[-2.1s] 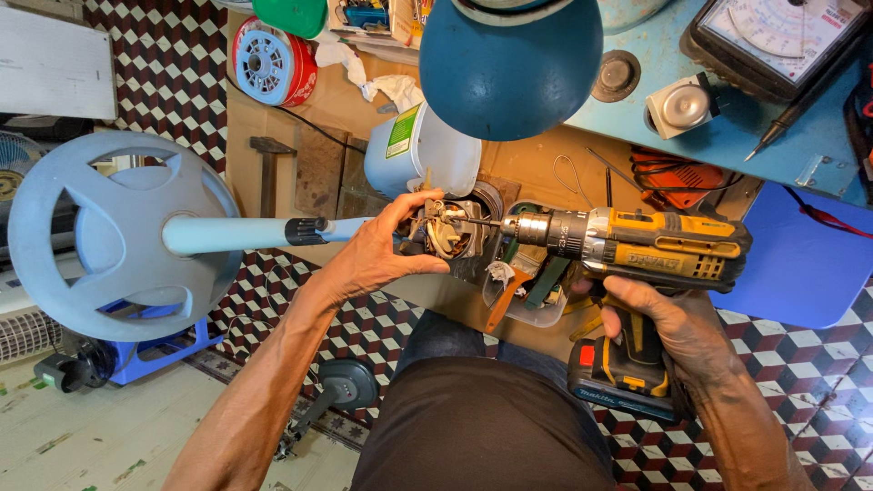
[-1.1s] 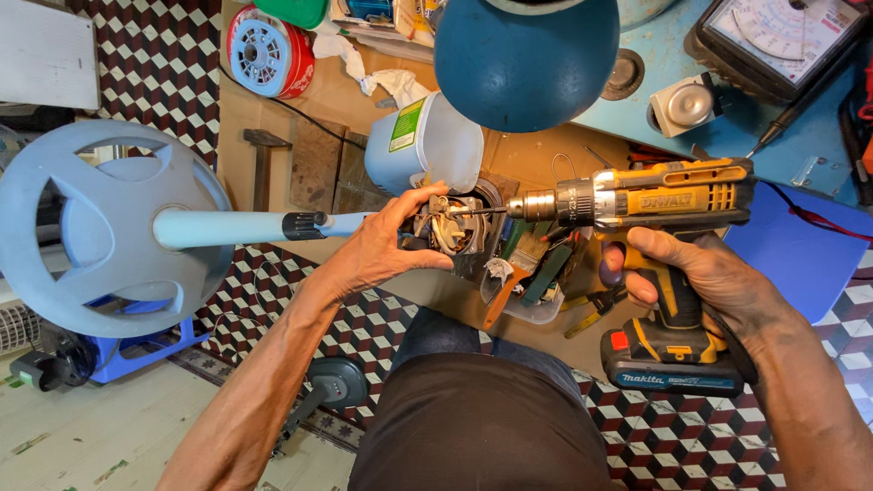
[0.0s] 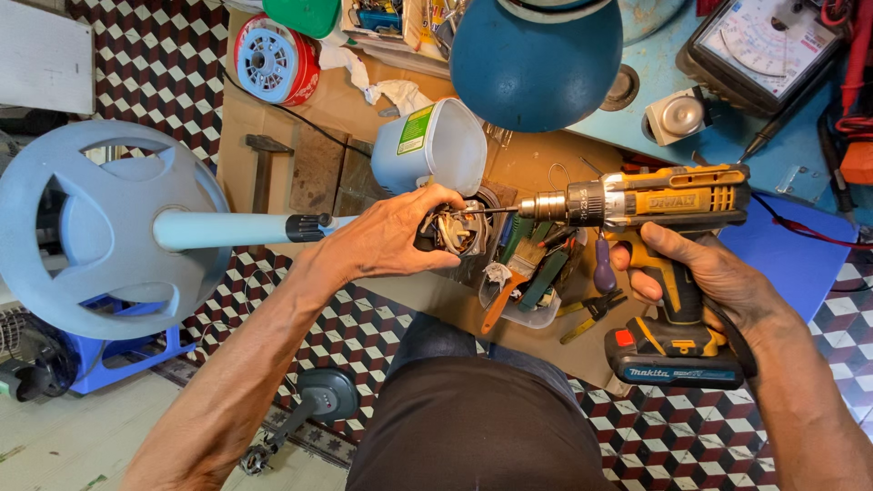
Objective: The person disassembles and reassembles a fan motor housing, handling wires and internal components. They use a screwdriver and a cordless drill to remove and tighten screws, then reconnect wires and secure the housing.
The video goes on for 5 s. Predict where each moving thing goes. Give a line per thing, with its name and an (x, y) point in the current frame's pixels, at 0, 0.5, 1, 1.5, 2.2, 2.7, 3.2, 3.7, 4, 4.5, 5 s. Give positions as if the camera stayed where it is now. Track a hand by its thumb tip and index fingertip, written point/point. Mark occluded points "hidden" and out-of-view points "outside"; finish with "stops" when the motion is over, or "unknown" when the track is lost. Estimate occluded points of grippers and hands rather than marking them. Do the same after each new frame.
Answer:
yellow and black cordless drill: (662, 211) (657, 222) (712, 307) (693, 401) (663, 421) (668, 359) (642, 303) (641, 320) stops
light blue pedestal fan with exposed motor: (259, 229) (253, 227) (247, 229) (232, 265) (252, 270) (252, 270) (252, 270) (244, 255) (244, 248) (232, 254) (221, 250)
purple-handled screwdriver: (602, 262) (602, 262) (602, 262) (602, 262) (602, 262) (602, 262) (602, 262) (581, 253) (569, 236) hidden hidden
left hand: (453, 260)/(457, 202) (463, 209)/(456, 200) (467, 185)/(457, 182) (464, 200)/(456, 191) (554, 70)/(550, 80) (391, 210)/(400, 170) (396, 255)/(385, 201) (399, 258)/(386, 202) (402, 258)/(389, 203) (413, 267)/(395, 203) (426, 262)/(404, 190)
right hand: (648, 227)/(619, 229) (646, 236)/(616, 233) (706, 318)/(657, 302) (681, 408)/(662, 376) (655, 412)/(644, 391) (652, 359)/(645, 342) (609, 311)/(623, 323) (591, 265)/(603, 253) (585, 260)/(600, 255) (545, 166)/(555, 163) (491, 210)/(488, 222)

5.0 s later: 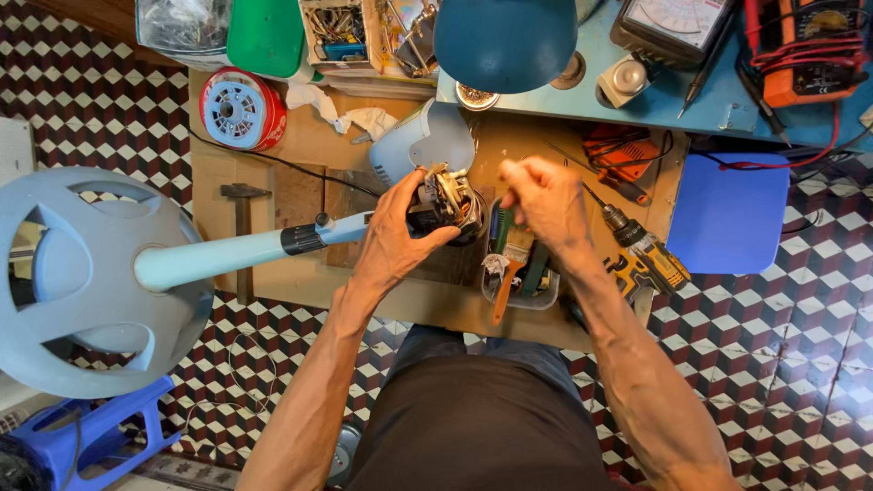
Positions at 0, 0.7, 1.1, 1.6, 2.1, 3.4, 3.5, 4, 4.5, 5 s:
light blue pedestal fan with exposed motor: (256, 248) (252, 252) (247, 256) (242, 256) (234, 258) (248, 253) (249, 251) (245, 248) (227, 256) (233, 255)
left hand: (454, 230)/(421, 168) (448, 218)/(421, 174) (452, 228)/(430, 166) (455, 225)/(427, 165) (458, 221)/(422, 167) (329, 219)/(348, 212) (336, 214)/(352, 207) (330, 209)/(345, 203) (371, 230)/(384, 249) (435, 185)/(447, 161)
right hand: (507, 166)/(502, 183) (471, 197)/(476, 195) (465, 176)/(468, 180) (456, 192)/(471, 167) (464, 183)/(471, 168) (456, 203)/(466, 176) (461, 202)/(471, 174) (464, 194)/(471, 172) (456, 201)/(466, 173) (471, 194)/(474, 182)

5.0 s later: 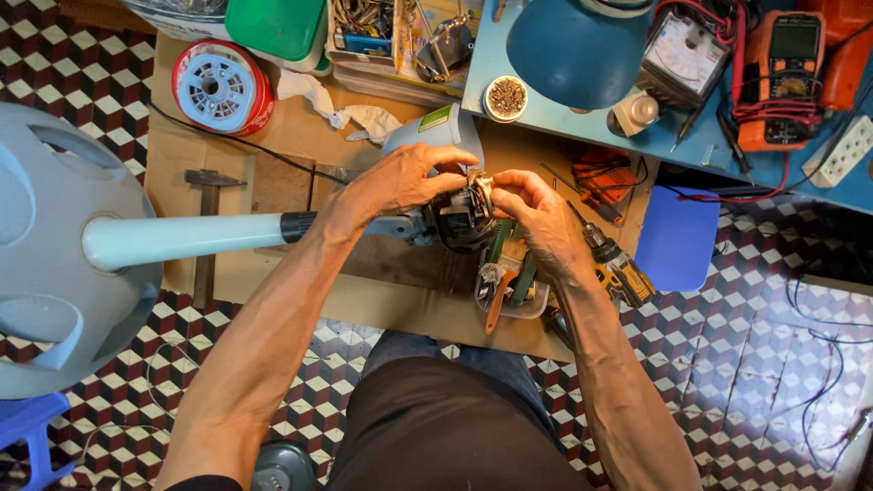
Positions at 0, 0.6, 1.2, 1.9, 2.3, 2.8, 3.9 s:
yellow and black cordless drill: (621, 273) (621, 273) (621, 273) (621, 273) (621, 273) (621, 273) (587, 250)
light blue pedestal fan with exposed motor: (250, 232) (298, 245) (363, 217) (363, 179) (362, 166) (358, 162) (346, 173)
left hand: (461, 182)/(471, 160) (477, 177)/(483, 168) (482, 161)/(476, 157) (480, 167)/(470, 165) (479, 161)/(477, 156) (475, 164)/(471, 160) (474, 155)/(473, 145)
right hand: (497, 193)/(494, 183) (539, 214)/(531, 207) (519, 245)/(507, 240) (522, 174)/(505, 169) (511, 176)/(493, 175) (509, 179)/(499, 171) (620, 223)/(620, 218)

